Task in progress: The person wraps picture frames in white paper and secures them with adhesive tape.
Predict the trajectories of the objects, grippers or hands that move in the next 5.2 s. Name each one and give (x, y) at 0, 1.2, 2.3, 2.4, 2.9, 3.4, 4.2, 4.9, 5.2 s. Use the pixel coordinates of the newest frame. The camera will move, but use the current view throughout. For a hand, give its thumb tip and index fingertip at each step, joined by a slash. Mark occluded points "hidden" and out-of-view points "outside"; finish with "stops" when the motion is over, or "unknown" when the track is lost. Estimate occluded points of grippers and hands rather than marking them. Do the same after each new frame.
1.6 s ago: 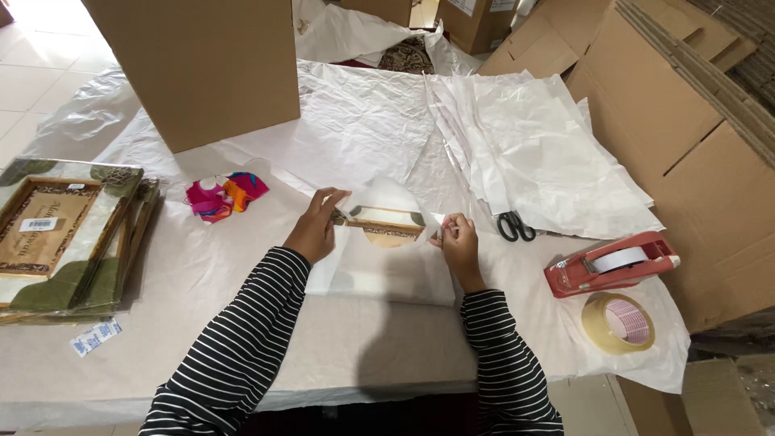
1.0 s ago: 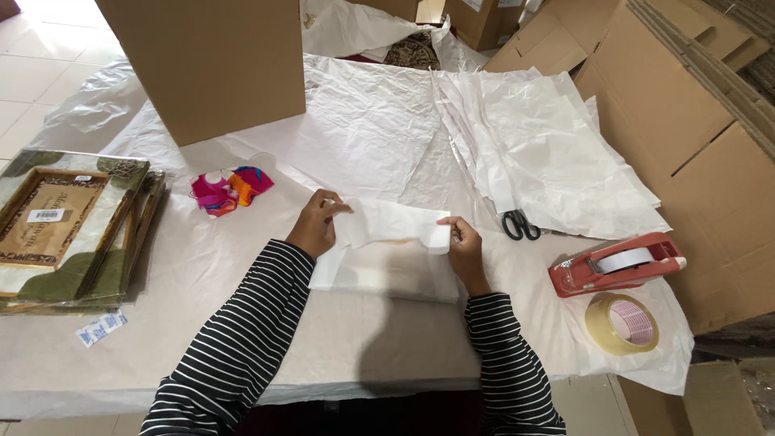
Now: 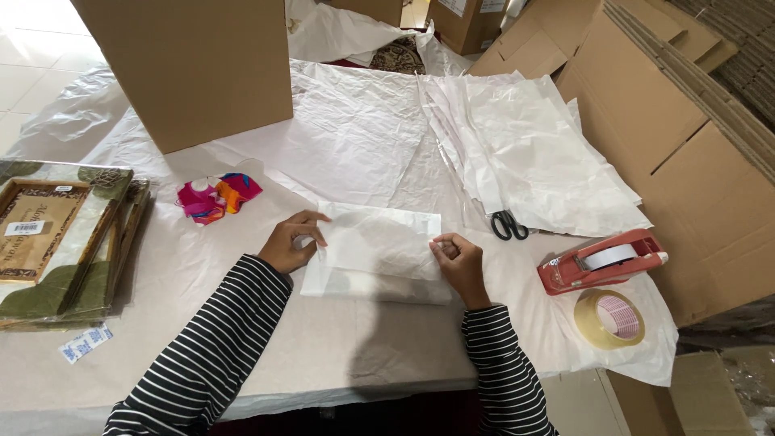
left hand: (318, 244)/(325, 246) (319, 257)/(321, 254) (318, 270)/(320, 266) (319, 272)/(321, 268) (320, 274)/(321, 271) (321, 274)/(319, 273) (311, 278)/(321, 266) (316, 276)/(321, 273) (315, 275)/(320, 275)
right hand: (431, 244)/(434, 242) (431, 269)/(440, 268) (431, 271)/(437, 269) (431, 271)/(437, 269) (432, 271)/(440, 271) (431, 274)/(434, 272) (429, 279)/(428, 269) (429, 285)/(428, 274) (420, 303)/(427, 274)

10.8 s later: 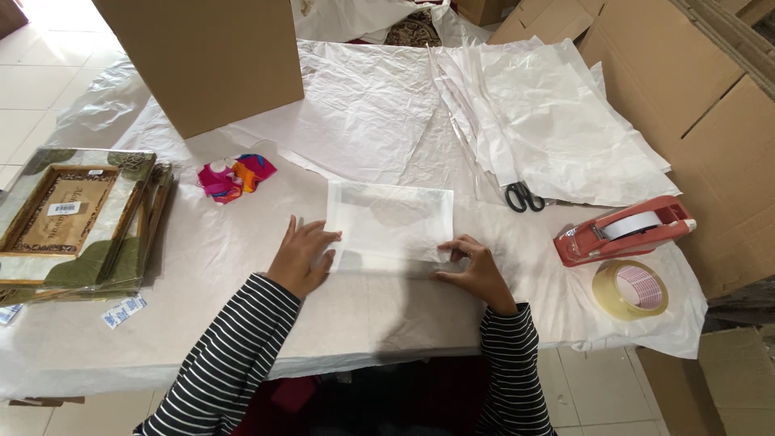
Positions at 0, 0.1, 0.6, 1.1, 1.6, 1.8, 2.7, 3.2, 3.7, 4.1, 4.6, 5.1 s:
left hand: (333, 253)/(338, 242) (344, 259)/(344, 241) (357, 273)/(363, 249) (360, 279)/(363, 250) stops
right hand: (433, 277)/(438, 249) (432, 278)/(438, 249) (447, 270)/(453, 244) (543, 249)/(561, 238) (582, 240)/(610, 231) (583, 237)/(603, 225) (594, 221)/(618, 223) (615, 229)/(632, 242) (589, 237)/(599, 245) (594, 231)/(596, 248) stops

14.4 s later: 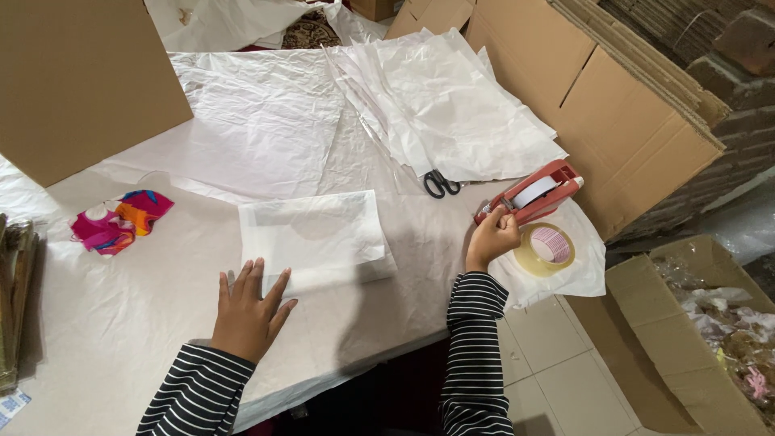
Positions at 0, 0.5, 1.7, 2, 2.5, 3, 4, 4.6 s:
piece of clear tape: (501, 210) (501, 210) (490, 208) (425, 220) (303, 253) (312, 256) (309, 263) (305, 268)
left hand: (292, 303)/(287, 272) (292, 305)/(287, 271) (293, 304)/(287, 271) (294, 302)/(288, 271) (293, 302)/(286, 272) (292, 304)/(287, 272) (306, 307)/(296, 275) (311, 306)/(299, 273)
right hand: (504, 207)/(493, 231) (504, 209)/(492, 227) (491, 203)/(487, 228) (423, 218)/(435, 219) (304, 262)/(306, 256) (314, 261)/(314, 257) (312, 269)/(314, 259) (305, 273)/(319, 254)

